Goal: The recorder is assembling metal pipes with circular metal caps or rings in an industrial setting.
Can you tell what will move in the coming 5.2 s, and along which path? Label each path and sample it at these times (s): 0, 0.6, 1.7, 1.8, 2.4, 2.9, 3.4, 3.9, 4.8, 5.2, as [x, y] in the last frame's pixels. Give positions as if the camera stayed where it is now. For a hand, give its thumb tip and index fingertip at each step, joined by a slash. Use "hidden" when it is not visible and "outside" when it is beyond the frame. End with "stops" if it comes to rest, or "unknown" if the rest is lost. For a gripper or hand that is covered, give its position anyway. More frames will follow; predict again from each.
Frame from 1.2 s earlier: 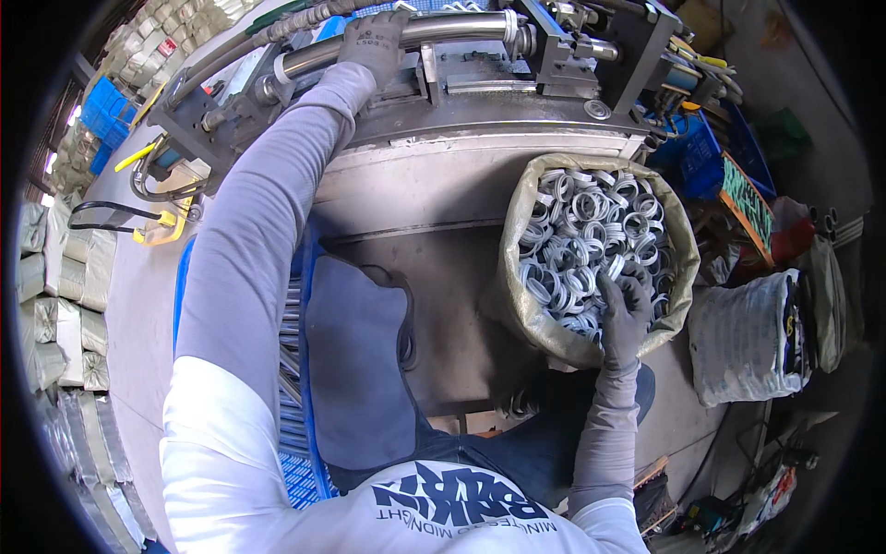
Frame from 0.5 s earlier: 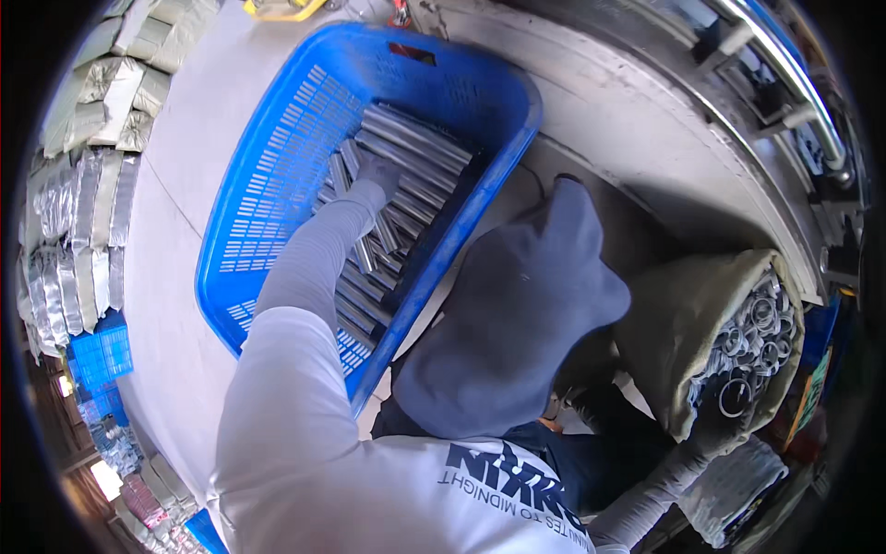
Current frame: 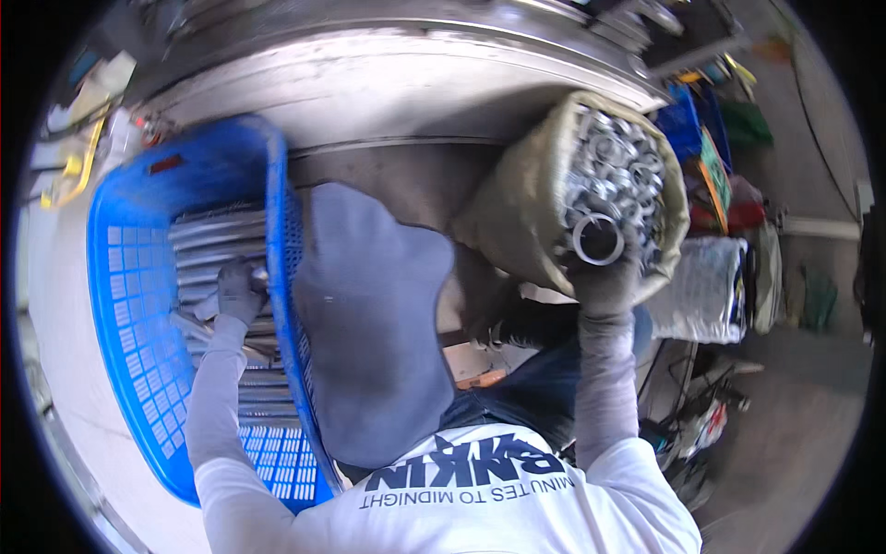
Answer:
shiny steel pipe: [233, 292] [420, 317] [437, 244] [437, 262] [447, 286] [461, 290] [460, 290] [457, 301] [437, 291] [452, 231]
light grey ring cap: [597, 238] [558, 300] [587, 277] [581, 272] [308, 380] [332, 383] [327, 375] [301, 366] [277, 366] [260, 293]
light grey ring cap: hidden hidden hidden hidden hidden [604, 244] [601, 242] [557, 269] [566, 272] [598, 238]
left hand: [264, 284]/[258, 266] [470, 326]/[487, 284] [446, 341]/[449, 303] [400, 304]/[381, 249] [468, 297]/[486, 247] [474, 300]/[499, 253] [475, 305]/[495, 257] [477, 315]/[494, 269] [448, 317]/[468, 260] [456, 261]/[487, 195]
right hand: [614, 230]/[593, 211] [576, 284]/[548, 263] [569, 268]/[583, 247] [563, 268]/[575, 236] [612, 226]/[613, 222] [655, 279]/[644, 239] [617, 271]/[624, 245] [585, 287]/[566, 251] [583, 247]/[589, 224] [589, 234]/[605, 209]

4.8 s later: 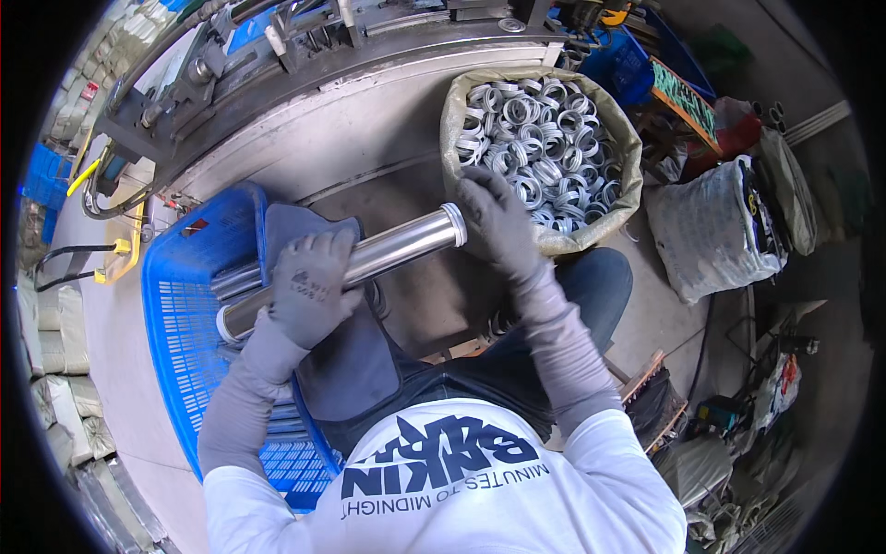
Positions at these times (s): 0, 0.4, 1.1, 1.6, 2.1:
shiny steel pipe: [342, 269] [332, 219] [295, 22] outside hidden
shiny steel pipe: hidden hidden hidden [253, 366] [273, 338]
light grey ring cap: [226, 324] [207, 272] [201, 72] hidden hidden
light grey ring cap: [454, 224] [462, 180] outside outside hidden
light grey ring cap: hidden hidden [510, 174] [535, 167] [465, 200]
left hand: [359, 290]/[354, 238] [339, 239]/[338, 183] [309, 24]/outside [263, 349]/[261, 338] [286, 330]/[276, 315]
right hand: [471, 198]/[476, 177] [520, 194]/[532, 166] [504, 186]/[511, 161] [538, 182]/[529, 165] [476, 194]/[461, 178]

